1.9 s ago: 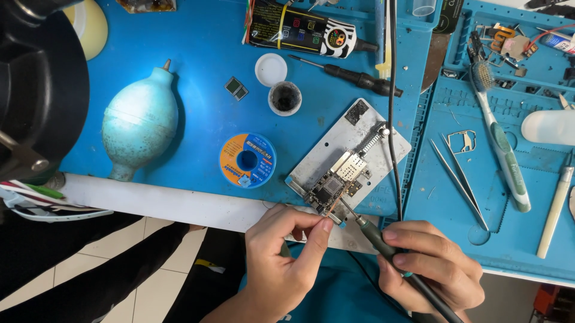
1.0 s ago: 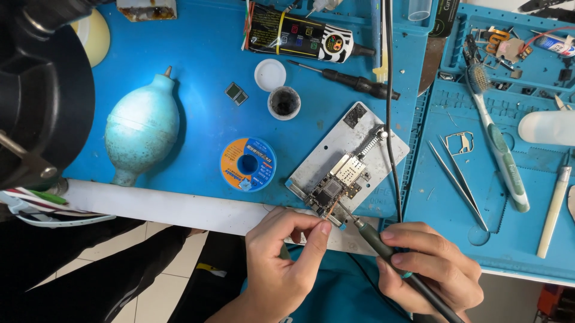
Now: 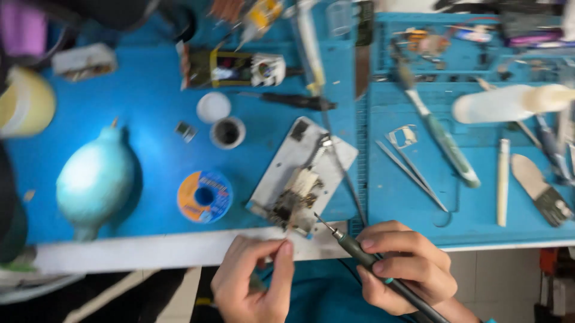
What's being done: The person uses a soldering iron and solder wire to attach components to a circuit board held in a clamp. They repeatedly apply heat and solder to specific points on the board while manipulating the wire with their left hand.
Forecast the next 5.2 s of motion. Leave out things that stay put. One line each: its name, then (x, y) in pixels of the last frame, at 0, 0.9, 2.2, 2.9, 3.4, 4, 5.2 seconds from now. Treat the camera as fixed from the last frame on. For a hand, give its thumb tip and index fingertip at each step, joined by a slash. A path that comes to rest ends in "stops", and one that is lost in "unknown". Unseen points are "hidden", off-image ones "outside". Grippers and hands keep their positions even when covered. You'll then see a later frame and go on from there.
green-handled soldering iron: (374, 265) (366, 209) (394, 211) (391, 234) (388, 261) (357, 256) (359, 217)
copper solder wick: (289, 226) (384, 234) (413, 228) hidden hidden (376, 285) (312, 242)
small metal pin: hidden hidden (485, 299) outside hidden hidden hidden
left hand: (285, 239)/(291, 247) (381, 243)/(373, 236) (404, 240)/(390, 231) outside outside (363, 297)/(355, 287) (312, 261)/(311, 259)
right hand: (363, 268)/(379, 267) (535, 261)/(526, 243) outside outside outside (371, 266)/(363, 253) (321, 239)/(347, 238)

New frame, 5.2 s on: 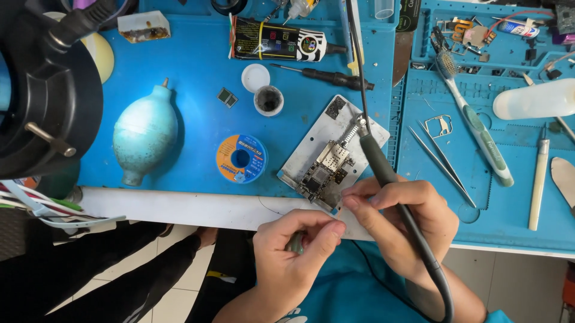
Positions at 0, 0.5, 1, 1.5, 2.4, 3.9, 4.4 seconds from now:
green-handled soldering iron: (392, 187) (412, 200) (387, 239) (383, 236) stops
copper solder wick: (341, 209) (326, 204) (321, 196) stops
left hand: (340, 226)/(338, 226) (320, 215)/(323, 219) (318, 208)/(316, 219) stops
right hand: (351, 205)/(378, 205) (411, 241)/(396, 211) (379, 249)/(398, 245) (373, 244)/(391, 237) stops

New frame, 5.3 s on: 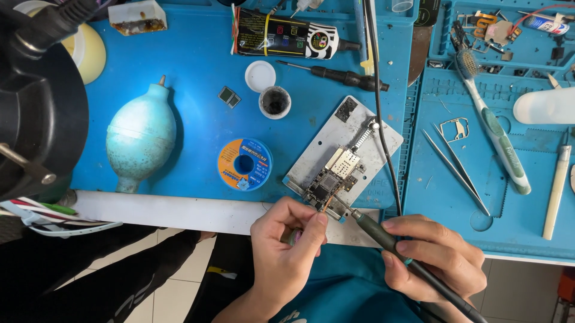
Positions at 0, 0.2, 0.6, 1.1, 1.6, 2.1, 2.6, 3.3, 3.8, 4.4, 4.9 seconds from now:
green-handled soldering iron: (393, 246) (393, 246) (393, 246) (393, 246) (393, 247) (395, 246) (395, 246) (394, 245) (380, 255) (384, 252) (384, 253)
right hand: (382, 254)/(401, 248) (383, 254)/(401, 248) (385, 254)/(402, 248) (383, 253)/(400, 248) (383, 253)/(401, 248) (385, 253)/(403, 246) (387, 252)/(404, 246) (385, 252)/(403, 246) (367, 261)/(381, 257) (372, 257)/(390, 255) (373, 258)/(390, 255)

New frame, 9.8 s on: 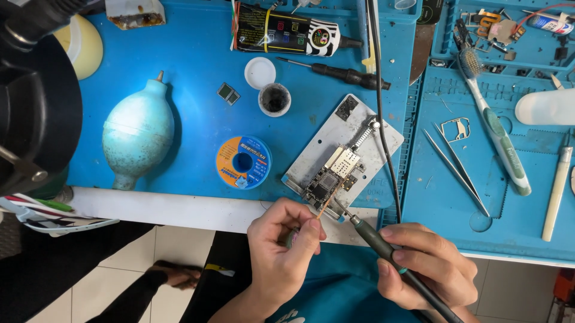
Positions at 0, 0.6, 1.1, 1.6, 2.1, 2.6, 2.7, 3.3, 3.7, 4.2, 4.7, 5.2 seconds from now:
green-handled soldering iron: (387, 253) (385, 252) (383, 252) (387, 254) (386, 254) (384, 253) (384, 253) (385, 253) (385, 254) (396, 244) stops
right hand: (380, 261)/(398, 254) (379, 260)/(396, 253) (378, 259)/(395, 252) (380, 260)/(396, 254) (381, 260)/(396, 254) (378, 260)/(393, 253) (377, 259)/(392, 252) (379, 260)/(392, 252) (375, 262)/(389, 259) (388, 253)/(401, 244) stops

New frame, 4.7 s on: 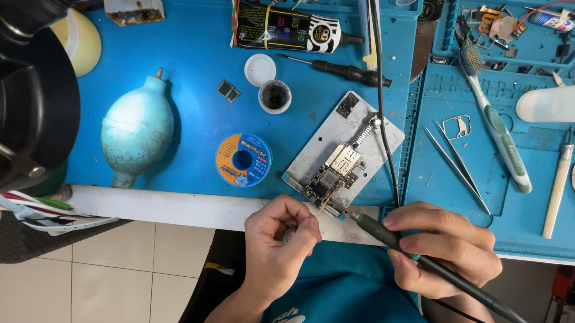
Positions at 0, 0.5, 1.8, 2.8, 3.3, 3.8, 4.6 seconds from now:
right hand: (391, 253)/(403, 244) (392, 250)/(402, 241) (392, 250)/(403, 241) (392, 250)/(403, 241) (393, 249)/(404, 241) (393, 250)/(405, 242) (405, 251)/(416, 244)

